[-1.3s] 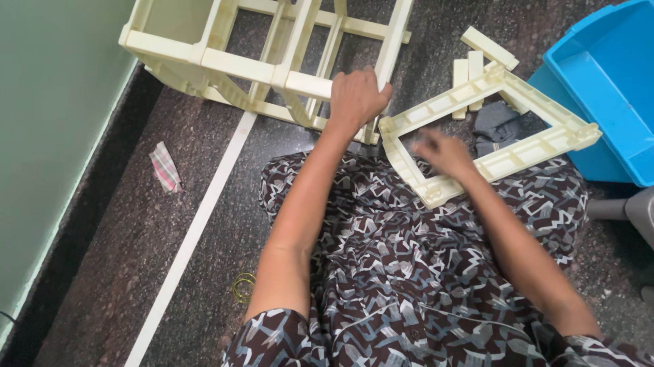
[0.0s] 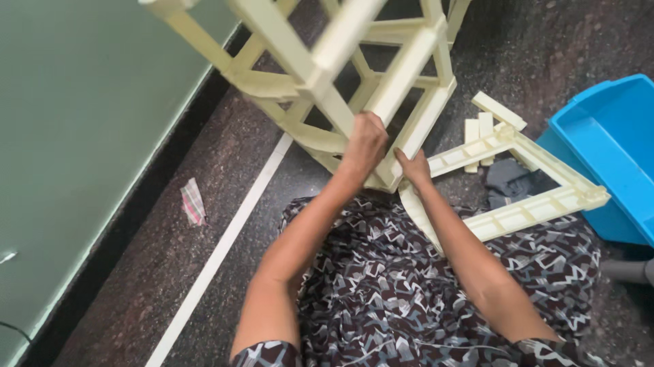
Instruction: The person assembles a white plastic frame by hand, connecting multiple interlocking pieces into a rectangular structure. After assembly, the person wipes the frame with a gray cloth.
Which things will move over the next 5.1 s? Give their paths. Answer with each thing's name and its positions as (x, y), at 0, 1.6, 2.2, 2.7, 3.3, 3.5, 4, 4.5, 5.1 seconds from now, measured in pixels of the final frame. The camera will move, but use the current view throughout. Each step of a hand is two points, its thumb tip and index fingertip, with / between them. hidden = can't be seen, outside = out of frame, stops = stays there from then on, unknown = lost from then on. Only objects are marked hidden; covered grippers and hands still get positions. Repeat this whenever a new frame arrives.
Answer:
cream plastic multi-tier rack: (327, 76) (347, 91) (324, 114) (269, 115) (278, 127) (283, 129) (264, 143) (286, 120) (286, 120)
cream rectangular plastic frame: (501, 189) (501, 189) (494, 190) (498, 191) (494, 214) (499, 218) (525, 175) (289, 105) (320, 80)
left hand: (373, 130)/(362, 112) (376, 124)/(382, 101) (346, 121)/(328, 102) (319, 103)/(309, 109) (300, 102)/(289, 106) (301, 102)/(291, 104) (298, 105)/(276, 89) (210, 130)/(187, 110) (418, 137)/(399, 98)

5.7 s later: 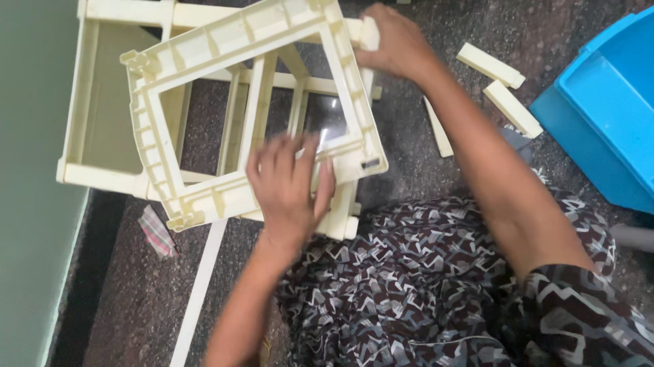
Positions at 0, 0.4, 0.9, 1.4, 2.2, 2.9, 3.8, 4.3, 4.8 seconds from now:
cream plastic multi-tier rack: (220, 112) (226, 111) (228, 108) (226, 149) (226, 149) (226, 149) (226, 149) (227, 124) (221, 134)
cream rectangular plastic frame: (253, 112) (250, 108) (226, 119) (217, 130) (236, 150) (231, 190) (217, 158) (215, 144) (215, 144)
short cream plastic post: (439, 131) (439, 131) (439, 131) (439, 131) (428, 135) (387, 254) (394, 252) stops
short cream plastic post: (442, 145) (442, 145) (442, 145) (442, 145) (442, 145) (442, 145) (447, 111) (447, 63) (434, 67)
left hand: (333, 161)/(317, 133) (354, 45)/(357, 26) (334, 26)/(333, 27) (375, 95)/(368, 53) (355, 197)/(327, 156) (338, 203)/(313, 175) (351, 163)/(329, 135) (367, 91)/(358, 84) (363, 95)/(351, 84)
right hand: (355, 57)/(367, 16) (361, 65)/(380, 10) (359, 56)/(381, 24) (437, 101)/(451, 92) (433, 154)/(440, 133) (418, 271)/(408, 246) (443, 141)/(462, 112) (488, 90)/(485, 59) (478, 89)/(474, 63)

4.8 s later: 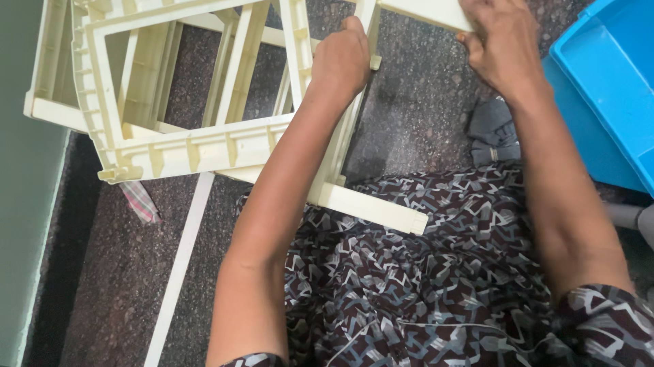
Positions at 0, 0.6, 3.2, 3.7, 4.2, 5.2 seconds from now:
cream plastic multi-tier rack: (209, 82) (210, 79) hidden hidden (208, 119) (197, 128)
short cream plastic post: (501, 75) (501, 75) hidden hidden (382, 157) (361, 152)
right hand: (470, 37)/(468, 6) (498, 42)/(511, 31) (395, 151)/(395, 142) (379, 157)/(387, 157) (393, 150)/(386, 130) (391, 154)/(394, 143)

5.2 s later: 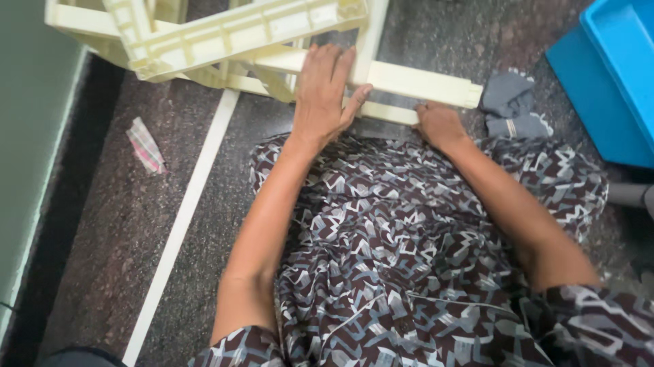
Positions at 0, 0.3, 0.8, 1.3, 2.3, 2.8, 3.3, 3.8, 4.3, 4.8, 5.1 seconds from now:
cream plastic multi-tier rack: (230, 51) outside outside outside outside outside outside outside outside (250, 10) (255, 16)
cream rectangular plastic frame: (230, 25) (240, 6) (380, 2) outside (516, 24) (530, 28) (503, 31) (572, 39) (641, 40) (481, 43) (478, 42)
short cream plastic post: (424, 85) (424, 85) (424, 85) (424, 85) (424, 85) (424, 85) (424, 85) (424, 85) (424, 85) (410, 59) (411, 58)
short cream plastic post: (390, 113) (401, 103) stops
left hand: (362, 85)/(347, 49) (294, 24)/outside unknown
right hand: (416, 123)/(421, 112) (443, 111)/(456, 94) (456, 86)/(465, 76) (562, 54)/(595, 16) (460, 105)/(479, 77) (459, 104)/(486, 77) (595, 46)/(632, 29) outside/(637, 38) outside (501, 8)/(491, 6) outside

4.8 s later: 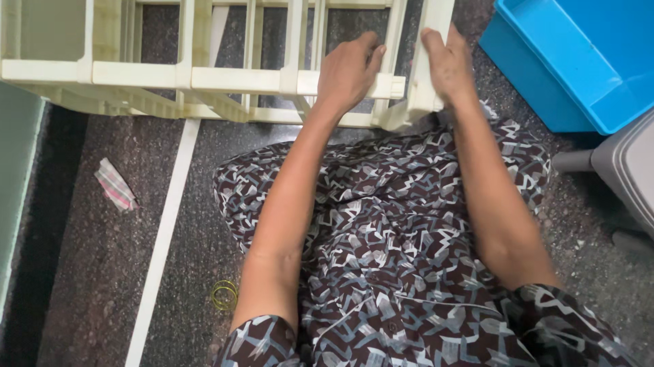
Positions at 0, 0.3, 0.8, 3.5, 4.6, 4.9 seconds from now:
cream plastic multi-tier rack: (194, 56) (201, 61) (204, 65) (199, 40) (213, 45) (223, 56)
cream rectangular plastic frame: (419, 61) (417, 61) (415, 65) (411, 45) (428, 62) (431, 64)
short cream plastic post: (353, 85) (347, 82) (346, 83) (347, 112) stops
left hand: (383, 48)/(376, 48) (390, 48)/(383, 45) (392, 50)/(384, 47) outside (344, 149)/(345, 151) (363, 116)/(360, 97)
right hand: (432, 29)/(424, 27) (429, 13)/(418, 14) (426, 21)/(427, 17) outside (448, 40)/(443, 35) (398, 56)/(409, 51)

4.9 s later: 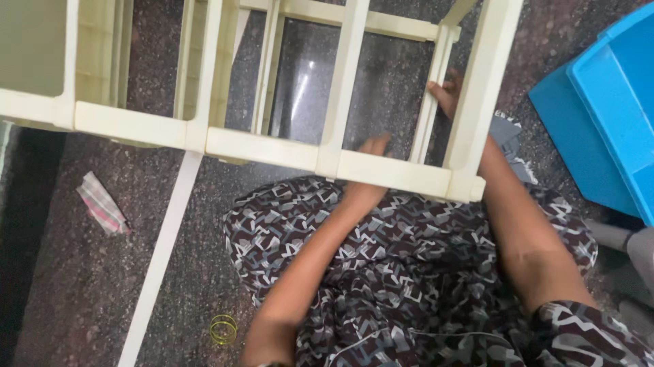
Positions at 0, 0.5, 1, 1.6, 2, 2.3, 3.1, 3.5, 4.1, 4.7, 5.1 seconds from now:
cream plastic multi-tier rack: (245, 97) (273, 82) (268, 97) (256, 113) (257, 104) (262, 112) (231, 113) (224, 107) (197, 64) outside (343, 11)
cream rectangular plastic frame: (465, 97) (470, 100) (470, 100) (445, 107) (443, 110) (451, 123) (440, 109) (409, 115) (399, 68) (344, 118) (338, 115)
short cream plastic post: (393, 173) (393, 173) (393, 173) (393, 173) (393, 173) (393, 173) (393, 173) (335, 154) (359, 124) hidden hidden
short cream plastic post: (401, 26) (400, 24) (399, 28) (377, 22) hidden hidden hidden (347, 67) (292, 32) hidden hidden
short cream plastic post: hidden (363, 134) (363, 134) (363, 134) (366, 155) (367, 166) (351, 165) (339, 172) (316, 156) hidden hidden
left hand: (390, 157)/(389, 136) (404, 35)/(395, 39) (402, 32)/(404, 38) (377, 96)/(373, 74) (357, 139)/(356, 129) (357, 143)/(357, 132) (328, 181)/(328, 177) (211, 147)/(177, 137) (192, 98)/(188, 97) (368, 59)/(381, 13) (388, 48)/(402, 7)
right hand: (431, 85)/(442, 79) (418, 94)/(429, 78) (412, 98)/(418, 85) (419, 90)/(424, 79) (423, 137)/(409, 133) (424, 146)/(412, 135) (472, 121)/(471, 111) (354, 177)/(360, 136) (382, 118)/(388, 104) (385, 117)/(397, 104) (444, 63)/(466, 31)

